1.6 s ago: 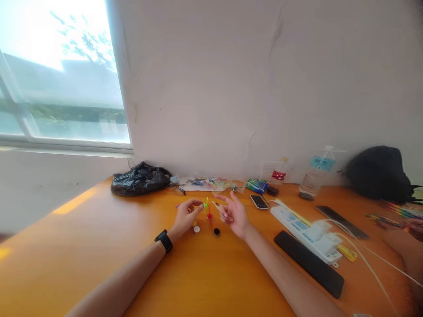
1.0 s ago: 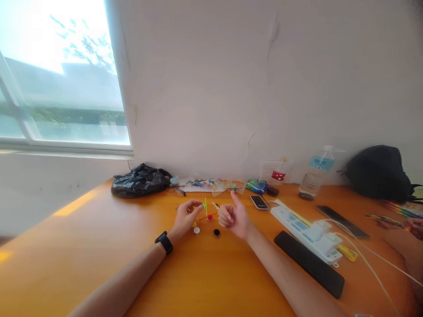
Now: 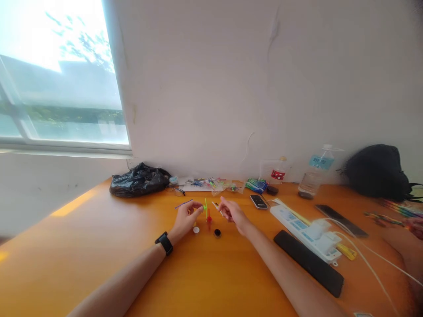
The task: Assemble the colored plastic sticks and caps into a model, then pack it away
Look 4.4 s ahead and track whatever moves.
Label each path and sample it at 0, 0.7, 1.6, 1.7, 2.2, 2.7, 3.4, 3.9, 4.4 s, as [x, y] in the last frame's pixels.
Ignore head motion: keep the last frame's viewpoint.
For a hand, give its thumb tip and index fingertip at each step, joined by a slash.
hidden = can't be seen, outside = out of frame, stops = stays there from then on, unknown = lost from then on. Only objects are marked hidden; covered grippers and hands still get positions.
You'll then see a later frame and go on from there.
right hand: [222, 197]/[221, 212] [217, 201]/[213, 195] [210, 220]/[209, 218] [209, 224]/[207, 222] [216, 198]/[213, 197] [231, 190]/[233, 213] [230, 190]/[227, 210] [229, 191]/[226, 209] [226, 193]/[222, 207]

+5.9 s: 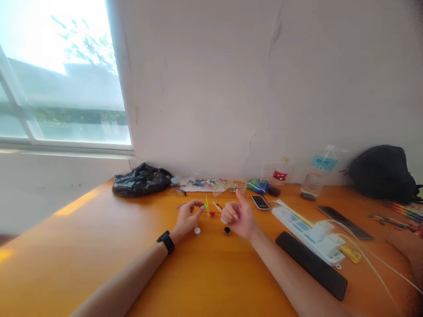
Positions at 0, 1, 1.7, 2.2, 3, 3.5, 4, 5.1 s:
green plastic arrow spinner: [206, 207] [198, 202] [207, 220] [209, 221] [203, 210] [196, 211] stops
red plastic arrow spinner: [212, 214] [213, 219] [215, 221] [217, 222] [210, 210] [208, 207] stops
yellow plastic arrow stick: hidden hidden hidden hidden [224, 205] [212, 220] [215, 217] [212, 214]
black plastic arrow stick: [219, 207] [219, 207] [219, 207] [222, 212] [226, 206] [213, 221] stops
white plastic arrow stick: [217, 208] [217, 208] [217, 208] [218, 211] [225, 206] [212, 222] [216, 220] [212, 216]
left hand: [204, 207]/[204, 207] [198, 202]/[198, 201] [201, 210]/[203, 208] [209, 223]/[212, 211] [211, 228]/[215, 215] [205, 215]/[205, 208] [198, 212]/[193, 219] [204, 226]/[204, 218]
right hand: [237, 190]/[238, 217] [214, 224]/[211, 218] [214, 223]/[207, 221] [223, 209]/[217, 209] [232, 212]/[226, 211] [225, 222]/[218, 218] [220, 221]/[219, 217] [221, 217]/[213, 215]

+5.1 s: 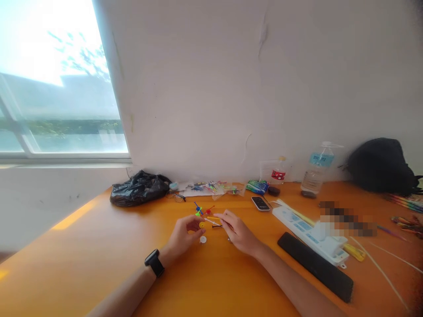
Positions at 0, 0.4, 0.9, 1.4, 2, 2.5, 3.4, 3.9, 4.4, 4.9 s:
yellow round cap: [201, 225] [207, 230] [207, 229] [206, 228] [207, 225] [196, 213] [199, 226] hidden hidden hidden
black round cap: hidden hidden hidden hidden hidden hidden hidden [238, 226] [216, 231] [206, 225]
yellow plastic arrow stick: [213, 217] [209, 230] [208, 229] [208, 228] [208, 226] [196, 214] [202, 225] hidden hidden hidden
black plastic arrow stick: [217, 226] [217, 226] [217, 226] [217, 226] [217, 226] [223, 228] [225, 227] [238, 227] [224, 232] [221, 229]
left hand: [205, 230]/[205, 223] [211, 236]/[214, 228] [211, 236]/[214, 233] [207, 230]/[210, 226] [206, 228]/[205, 226] [194, 212]/[195, 214] [202, 226]/[198, 237] [201, 226]/[204, 221] [206, 227]/[210, 223] [208, 228]/[209, 226]
right hand: [221, 220]/[213, 219] [213, 234]/[207, 225] [214, 233]/[211, 233] [216, 228]/[212, 231] [221, 224]/[215, 223] [218, 224]/[222, 236] [227, 225]/[218, 223] [231, 236]/[238, 232] [215, 236]/[215, 232] [223, 219]/[215, 217]

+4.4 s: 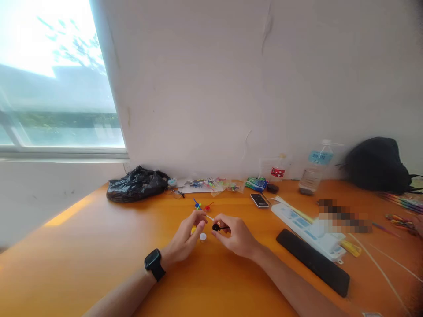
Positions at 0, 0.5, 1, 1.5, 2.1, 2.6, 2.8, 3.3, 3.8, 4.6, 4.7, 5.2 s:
black round cap: [215, 227] [205, 222] [205, 222] [208, 225] [207, 227] [206, 227] [205, 227] [208, 225] [204, 217] [192, 204] [195, 205] [199, 225]
white round cap: [203, 236] [203, 236] [203, 236] [203, 236] [203, 236] [203, 236] [203, 236] [203, 236] [203, 236] [210, 241] [211, 239] [213, 236]
black plastic arrow stick: [223, 228] [220, 226] [217, 223] [216, 223] [209, 227] [206, 228] [205, 227] [207, 228] [204, 218] [193, 205] [194, 204] [201, 225]
left hand: [205, 223]/[209, 219] [208, 224]/[209, 222] [208, 226]/[209, 220] [212, 232]/[213, 224] [211, 230]/[213, 225] [207, 231]/[209, 229] [207, 230]/[208, 230] [207, 225]/[210, 225] [204, 218]/[205, 217] [190, 206]/[191, 203] [191, 206]/[194, 202] [209, 227]/[209, 226]
right hand: [215, 232]/[214, 228] [223, 215]/[214, 214] [216, 223]/[207, 218] [217, 224]/[210, 212] [214, 229]/[207, 225] [214, 228]/[209, 224] [214, 228]/[210, 223] [217, 220]/[212, 221] [221, 215]/[231, 248] [210, 242]/[211, 241] [211, 241]/[211, 240] [215, 230]/[213, 231]

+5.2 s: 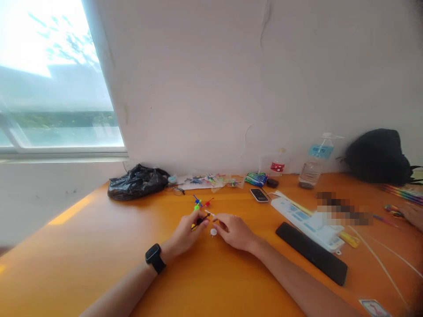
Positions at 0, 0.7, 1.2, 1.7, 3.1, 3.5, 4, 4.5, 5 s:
white round cap: [213, 232] [213, 232] [213, 233] [203, 213] [207, 224] [207, 219] [202, 211] [200, 212] [189, 213]
black plastic arrow stick: [200, 221] [196, 229] stops
white plastic arrow stick: [211, 214] [214, 219] [214, 214] [212, 206] [210, 222] [208, 220] [202, 212] [202, 213] [188, 215]
left hand: [209, 222]/[210, 222] [203, 231]/[213, 219] [214, 236]/[214, 231] [206, 216]/[206, 213] [210, 225]/[209, 225] [207, 219]/[209, 221] [203, 211]/[204, 212] [200, 210]/[200, 214] [191, 204]/[189, 218]
right hand: [216, 225]/[214, 226] [220, 222]/[217, 223] [219, 216]/[219, 218] [220, 207]/[220, 209] [213, 222]/[213, 224] [217, 215]/[214, 201] [220, 212]/[230, 243] [217, 214]/[217, 239] [212, 221]/[213, 235]

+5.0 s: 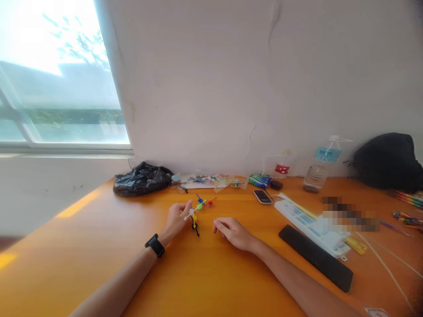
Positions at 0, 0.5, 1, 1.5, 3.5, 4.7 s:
green plastic arrow spinner: [200, 207] [200, 207] [207, 216] [216, 226] stops
red plastic arrow spinner: [210, 203] [210, 203] [227, 211] [217, 218] [222, 223] [222, 223]
blue plastic arrow spinner: [200, 201] [200, 201] [206, 210] [211, 220] stops
yellow round cap: [194, 219] [208, 221] [221, 223] [226, 231] stops
black round cap: [194, 225] [203, 229] [211, 232] [218, 234] stops
white round cap: [192, 212] [197, 218] [202, 224] [208, 231] stops
yellow plastic arrow stick: [194, 219] [204, 224] [215, 229] [227, 234] stops
black plastic arrow stick: [196, 229] [196, 229] [220, 238] stops
white plastic arrow stick: [190, 214] [196, 221] [202, 228] [209, 235] stops
left hand: [194, 203]/[192, 217] [202, 215]/[200, 200] [230, 227]/[233, 220] [213, 204]/[216, 203] [204, 178]/[202, 176] [209, 156]/[209, 156]
right hand: [214, 221]/[215, 234] [207, 249]/[208, 212] [221, 212]/[224, 199] [223, 209]/[218, 202] [226, 187]/[230, 180] [207, 183]/[215, 145]

